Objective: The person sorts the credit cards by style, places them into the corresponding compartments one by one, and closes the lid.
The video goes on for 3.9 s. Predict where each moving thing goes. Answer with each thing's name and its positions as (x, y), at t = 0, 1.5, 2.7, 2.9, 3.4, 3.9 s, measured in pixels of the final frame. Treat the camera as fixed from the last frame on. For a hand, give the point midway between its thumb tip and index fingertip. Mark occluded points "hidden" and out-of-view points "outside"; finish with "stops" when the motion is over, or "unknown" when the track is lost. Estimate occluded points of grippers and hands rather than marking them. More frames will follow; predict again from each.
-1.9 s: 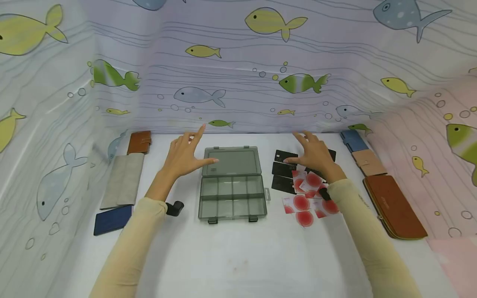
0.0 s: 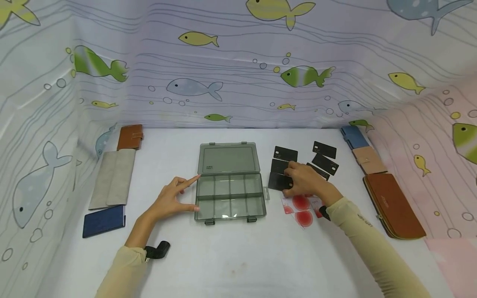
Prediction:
black credit card: (280, 182) (227, 182) (213, 190) stops
right hand: (281, 184) (229, 184) (208, 187) (214, 180) (276, 168) (283, 171)

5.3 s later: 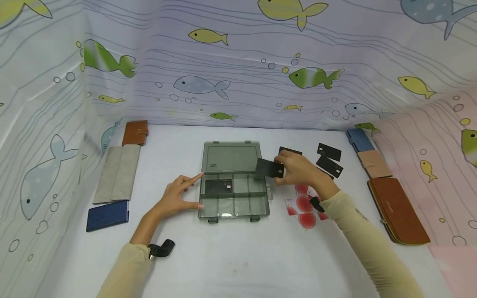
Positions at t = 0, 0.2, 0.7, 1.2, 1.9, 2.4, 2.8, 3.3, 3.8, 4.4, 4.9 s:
black credit card: (270, 169) (256, 181) (248, 187) stops
black credit card: (291, 152) (291, 152) (291, 152) (290, 154) (290, 157) (278, 159) (242, 179) (227, 183) (217, 184) stops
right hand: (271, 172) (258, 182) (253, 180) (288, 156) (292, 162) (280, 163) (244, 181) (228, 185) (220, 186) (216, 182) (286, 162)

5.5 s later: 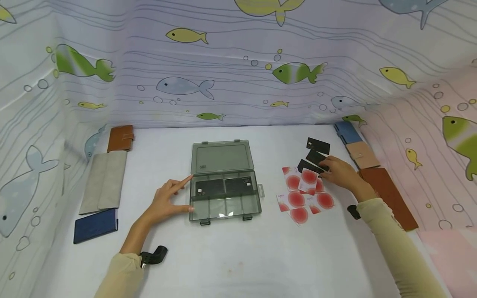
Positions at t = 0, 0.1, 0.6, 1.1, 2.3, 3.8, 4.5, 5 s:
black credit card: (311, 168) (311, 168) (310, 170) (311, 168) (259, 171) (238, 185) stops
right hand: (317, 171) (316, 172) (313, 176) (314, 175) (264, 175) (308, 159) (324, 165) (322, 167)

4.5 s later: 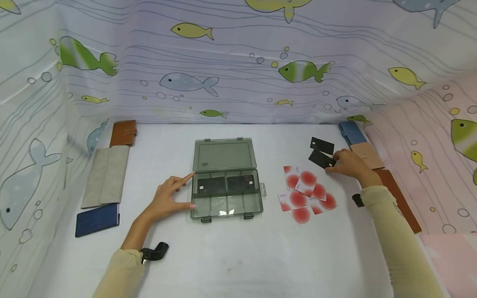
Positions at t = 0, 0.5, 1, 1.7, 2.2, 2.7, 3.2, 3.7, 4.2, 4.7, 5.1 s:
black credit card: (322, 160) (322, 160) (303, 160) (250, 173) (228, 181) (219, 183) (210, 186) stops
right hand: (327, 166) (326, 168) (310, 167) (257, 177) (235, 183) (224, 184) (216, 178) (292, 148) (325, 149) (327, 151) (324, 153)

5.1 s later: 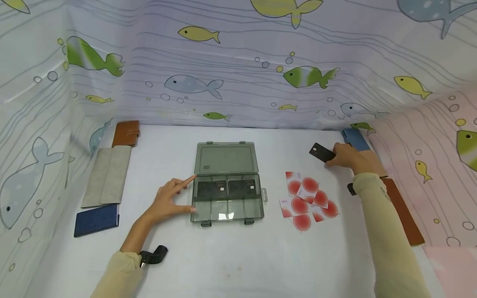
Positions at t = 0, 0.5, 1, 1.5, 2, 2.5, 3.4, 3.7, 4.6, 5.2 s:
black credit card: (322, 153) (320, 156) (288, 164) (257, 181) (246, 185) (242, 187) stops
red and white credit card: (308, 190) (308, 190) (308, 190) hidden hidden hidden (309, 188) (309, 189) (301, 184) (244, 200)
right hand: (327, 159) (325, 163) (295, 170) (264, 183) (253, 185) (255, 182) (309, 185) (309, 188) (306, 192) (252, 202)

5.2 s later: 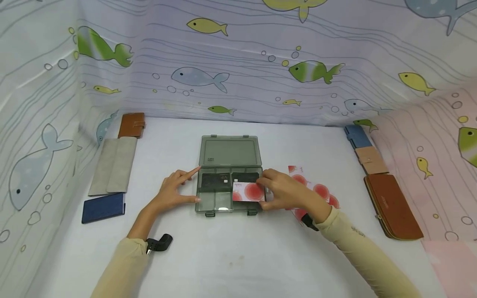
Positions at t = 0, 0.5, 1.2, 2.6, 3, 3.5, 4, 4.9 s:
red and white credit card: (248, 192) (222, 198) (212, 201) stops
red and white credit card: (297, 176) (297, 176) (297, 176) (294, 175) (293, 176) (268, 181) (251, 198) (248, 200)
right hand: (256, 194) (229, 200) (217, 201) (296, 187) (296, 188) (275, 190) (257, 200) (304, 193)

